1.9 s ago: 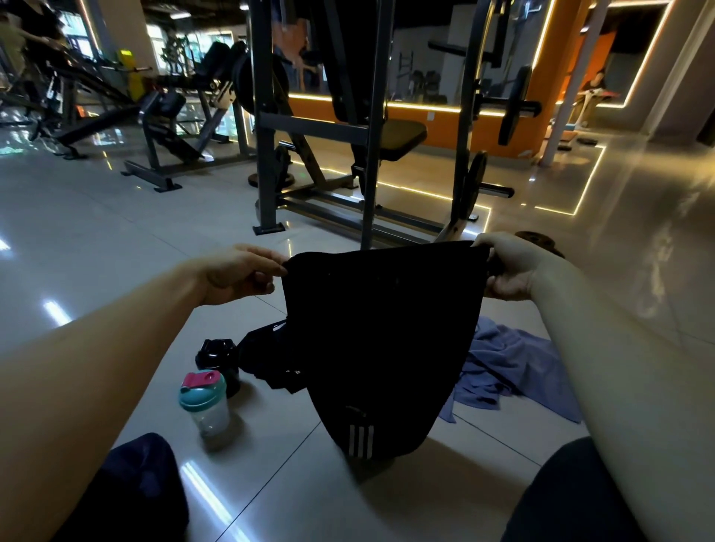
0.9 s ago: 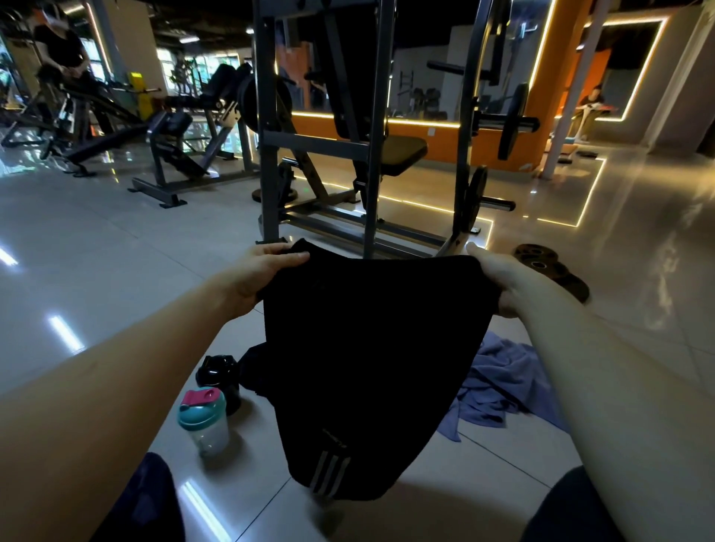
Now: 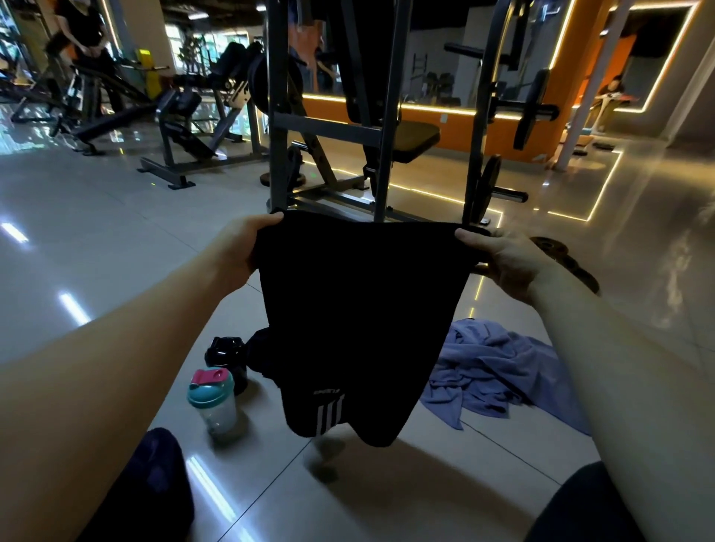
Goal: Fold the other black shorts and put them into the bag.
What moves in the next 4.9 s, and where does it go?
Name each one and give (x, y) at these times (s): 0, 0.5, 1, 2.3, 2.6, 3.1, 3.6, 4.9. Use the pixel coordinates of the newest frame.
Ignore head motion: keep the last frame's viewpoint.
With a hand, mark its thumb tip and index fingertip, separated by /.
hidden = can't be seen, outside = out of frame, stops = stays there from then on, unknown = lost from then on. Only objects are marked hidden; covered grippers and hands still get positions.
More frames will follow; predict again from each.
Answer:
black shorts with white stripes: (360, 318) (369, 344) (358, 268) (356, 285) (351, 405) outside (357, 512) (358, 482)
left hand: (281, 220)/(292, 227) (295, 235)/(301, 241) (269, 215)/(276, 214) (256, 239)/(271, 235) (259, 402)/(272, 395) outside (278, 461)/(283, 459) (318, 496)/(305, 463)
right hand: (465, 236)/(451, 238) (443, 234)/(435, 246) (429, 195)/(422, 218) (448, 242)/(441, 246) (443, 406)/(454, 409) outside (430, 450)/(430, 451) (385, 496)/(390, 479)

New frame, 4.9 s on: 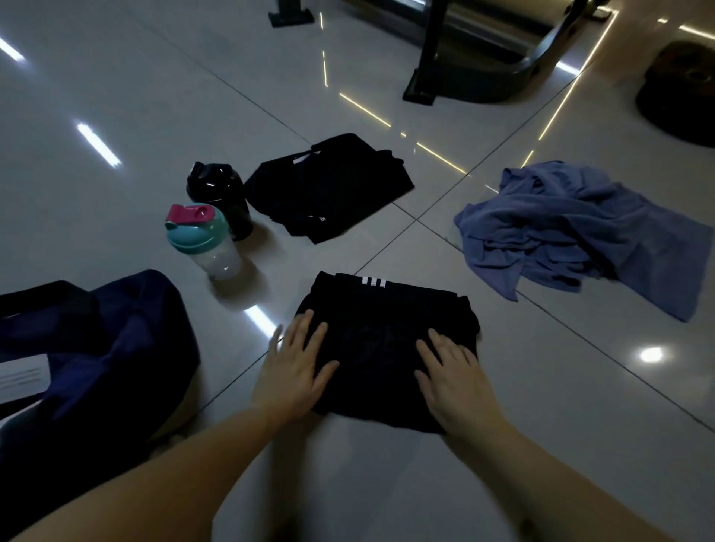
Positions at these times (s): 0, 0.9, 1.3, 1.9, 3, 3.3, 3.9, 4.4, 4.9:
black shorts with white stripes: (382, 349) (380, 362) (373, 371) (352, 269) (362, 373) (368, 360) (364, 362) (362, 362) (366, 372)
left hand: (335, 359)/(321, 323) (308, 359)/(297, 363) (306, 381)/(298, 373) (270, 246)/(269, 236) (304, 341)/(306, 335) (318, 312)/(322, 306) (349, 368)/(338, 330) (341, 361)/(319, 329) (338, 385)/(314, 386)
right hand: (414, 369)/(420, 348) (347, 297)/(361, 268) (338, 311)/(346, 298) (396, 220)/(396, 210) (434, 361)/(424, 356) (431, 352)/(433, 347) (380, 378)/(386, 342) (380, 381)/(387, 345) (371, 379)/(360, 358)

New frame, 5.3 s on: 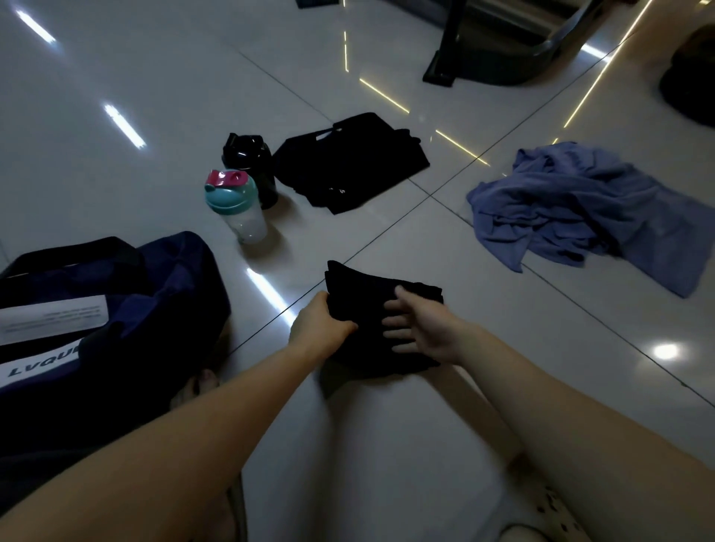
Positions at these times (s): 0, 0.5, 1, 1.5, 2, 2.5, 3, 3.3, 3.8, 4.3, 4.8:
black shorts with white stripes: (378, 318) (405, 318) (409, 322) (393, 341) (300, 295) (56, 272) (97, 274) (131, 320) (120, 380) (105, 381) (121, 382)
navy duffel bag: (89, 330) (89, 330) (89, 330) (89, 330) (89, 330) (89, 330) (89, 330) (129, 355) (120, 366) (123, 357) (131, 346)
left hand: (356, 324)/(339, 306) (418, 352)/(412, 323) (438, 402)/(430, 341) (398, 319)/(385, 323) (289, 273)/(297, 265) (5, 250)/(12, 242) (164, 399)/(135, 346) (187, 460)/(176, 398) (157, 478)/(160, 435) (72, 428)/(52, 391) (102, 380)/(110, 365)
right hand: (394, 292)/(382, 309) (453, 274)/(414, 298) (420, 311)/(434, 313) (403, 331)/(416, 329) (317, 275)/(325, 262) (66, 257)/(76, 240) (86, 261)/(100, 230) (143, 295)/(140, 287) (128, 352)/(98, 341) (109, 366)/(95, 351) (150, 383)/(123, 353)

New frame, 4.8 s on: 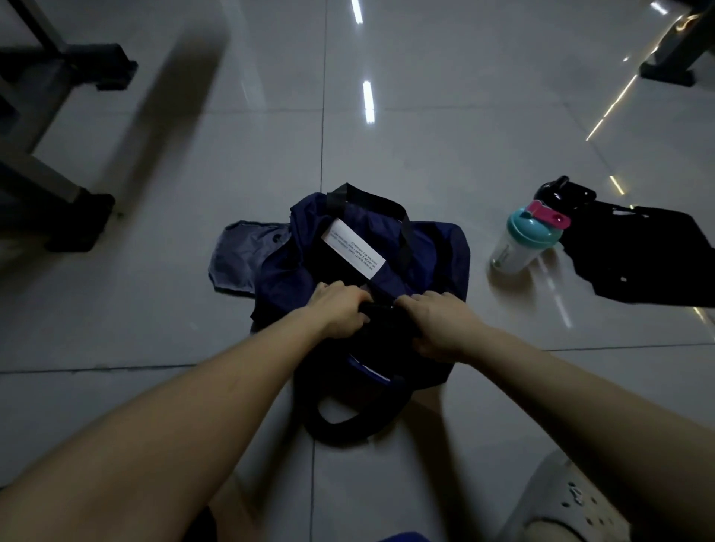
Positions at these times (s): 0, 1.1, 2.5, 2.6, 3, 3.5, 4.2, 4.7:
black shorts with white stripes: (388, 326) (403, 331) (399, 326) (399, 325) (399, 334) stops
navy duffel bag: (360, 288) (356, 293) (354, 296) (355, 296) (354, 296) (354, 294) (352, 293) (356, 304)
left hand: (370, 313)/(374, 304) (405, 352)/(406, 320) (440, 371)/(412, 321) (439, 388)/(411, 333) (448, 398)/(416, 340) (390, 440)/(379, 363) (382, 338)/(373, 349) (352, 353)/(336, 347)
right hand: (406, 342)/(396, 304) (446, 344)/(457, 324) (482, 313)/(478, 318) (481, 315)/(480, 319) (492, 316)/(488, 325) (421, 407)/(406, 358) (458, 299)/(465, 310) (406, 300)/(422, 304)

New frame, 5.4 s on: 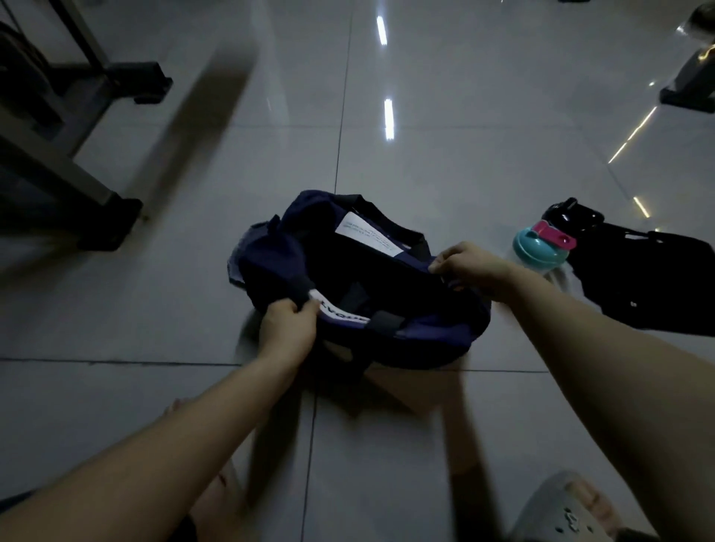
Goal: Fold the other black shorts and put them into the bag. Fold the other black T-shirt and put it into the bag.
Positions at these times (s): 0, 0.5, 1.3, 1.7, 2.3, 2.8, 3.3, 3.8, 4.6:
navy duffel bag: (360, 288) (343, 290) (355, 287) (345, 292) (385, 260) stops
black T-shirt: (650, 277) (650, 277) (650, 277) (650, 277) (650, 277) (651, 286) (682, 385) outside outside
left hand: (315, 295)/(311, 319) (271, 281)/(278, 289) (361, 350)/(337, 320) (411, 294)/(397, 301) (639, 321)/(631, 310) (610, 326)/(618, 314) (683, 323)/(679, 321) unknown
right hand: (433, 273)/(435, 277) (428, 297)/(421, 299) (471, 263)/(467, 271) (497, 297)/(489, 303) outside/(714, 344) (632, 341)/(632, 309) (695, 445)/outside outside unknown

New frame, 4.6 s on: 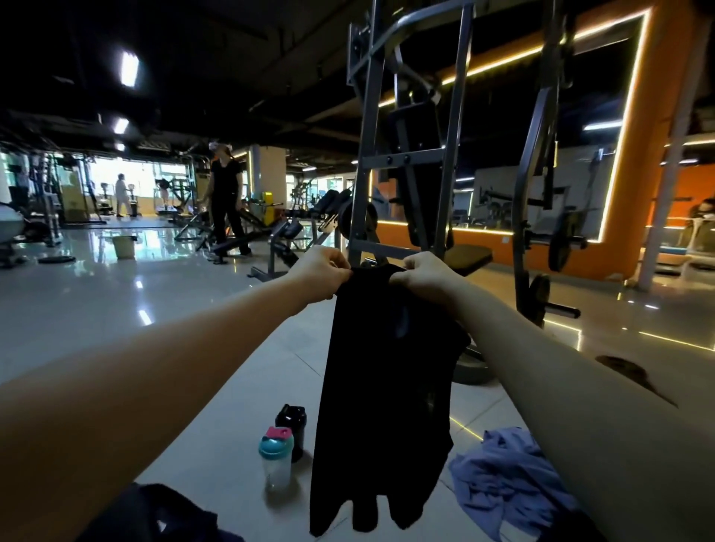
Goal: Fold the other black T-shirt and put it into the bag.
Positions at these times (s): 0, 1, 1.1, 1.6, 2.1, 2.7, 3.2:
black T-shirt: (382, 397) (386, 409) (385, 401) (358, 391) (369, 383) (416, 400) (385, 407)
left hand: (351, 271)/(351, 275) (388, 288)/(386, 260) (385, 275)/(388, 260) (364, 252)/(362, 262) (347, 244)/(352, 251) (391, 290)/(399, 277) (358, 261)/(367, 264)
right hand: (387, 279)/(392, 282) (386, 252)/(395, 264) (385, 255)/(398, 269) (370, 263)/(369, 275) (406, 259)/(398, 270) (387, 260)/(387, 276) (421, 319)/(414, 322)

